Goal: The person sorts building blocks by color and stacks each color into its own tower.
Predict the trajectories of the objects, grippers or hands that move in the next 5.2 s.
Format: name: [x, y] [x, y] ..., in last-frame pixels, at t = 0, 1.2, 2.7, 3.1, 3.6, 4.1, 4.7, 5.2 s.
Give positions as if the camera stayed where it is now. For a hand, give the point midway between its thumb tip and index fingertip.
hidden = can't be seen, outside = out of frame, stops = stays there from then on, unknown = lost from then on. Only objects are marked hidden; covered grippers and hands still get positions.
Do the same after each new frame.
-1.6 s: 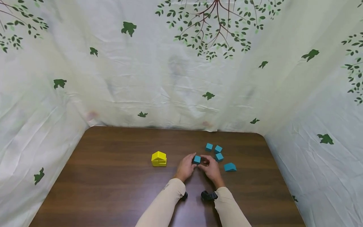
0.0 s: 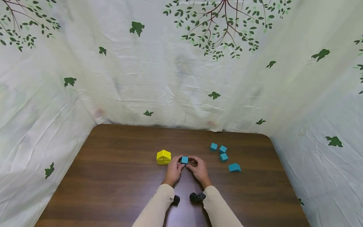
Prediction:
blue cube block: [214, 146] [214, 146] [213, 147] [213, 146] [209, 147] [202, 154] [194, 160] [191, 160]
right hand: [182, 161] [204, 149] [210, 148] [209, 147] [206, 148] [198, 155] [190, 160] [189, 160]

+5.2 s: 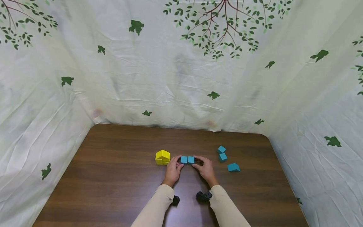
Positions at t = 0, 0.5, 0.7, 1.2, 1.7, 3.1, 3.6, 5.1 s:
blue cube block: [223, 157] [223, 157] [223, 157] [223, 157] hidden [222, 159] [222, 159] [201, 155]
right hand: [188, 160] [187, 160] [187, 160] [188, 161] [206, 156] [218, 160] [217, 160] [196, 155]

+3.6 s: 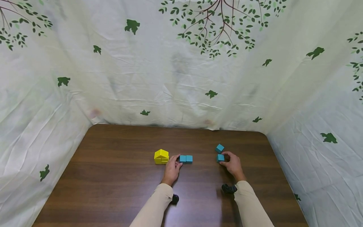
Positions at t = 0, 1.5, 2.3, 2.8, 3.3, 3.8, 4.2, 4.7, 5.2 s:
blue cube block: [221, 158] [199, 154] [187, 155] [183, 156] stops
right hand: [216, 158] [195, 154] [182, 155] [178, 156] [179, 156] [197, 151] [213, 146] [214, 149] [214, 149]

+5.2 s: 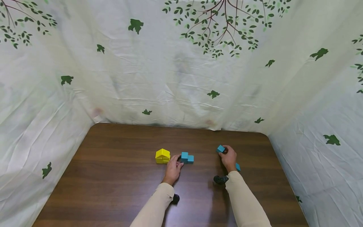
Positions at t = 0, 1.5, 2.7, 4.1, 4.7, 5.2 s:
blue cube block: [221, 149] [196, 155] [191, 156] stops
right hand: [216, 150] [191, 155] [188, 155] [227, 168] stops

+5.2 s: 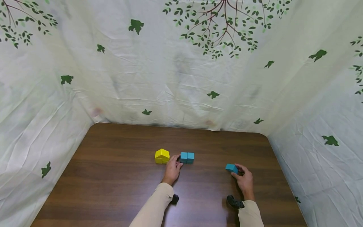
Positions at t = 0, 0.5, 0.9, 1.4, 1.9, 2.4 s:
blue triangular block: [232, 168] [223, 165] [207, 157] [194, 153] [187, 154] [187, 154]
right hand: [228, 169] [220, 165] [204, 157] [190, 153] [184, 153] [183, 153]

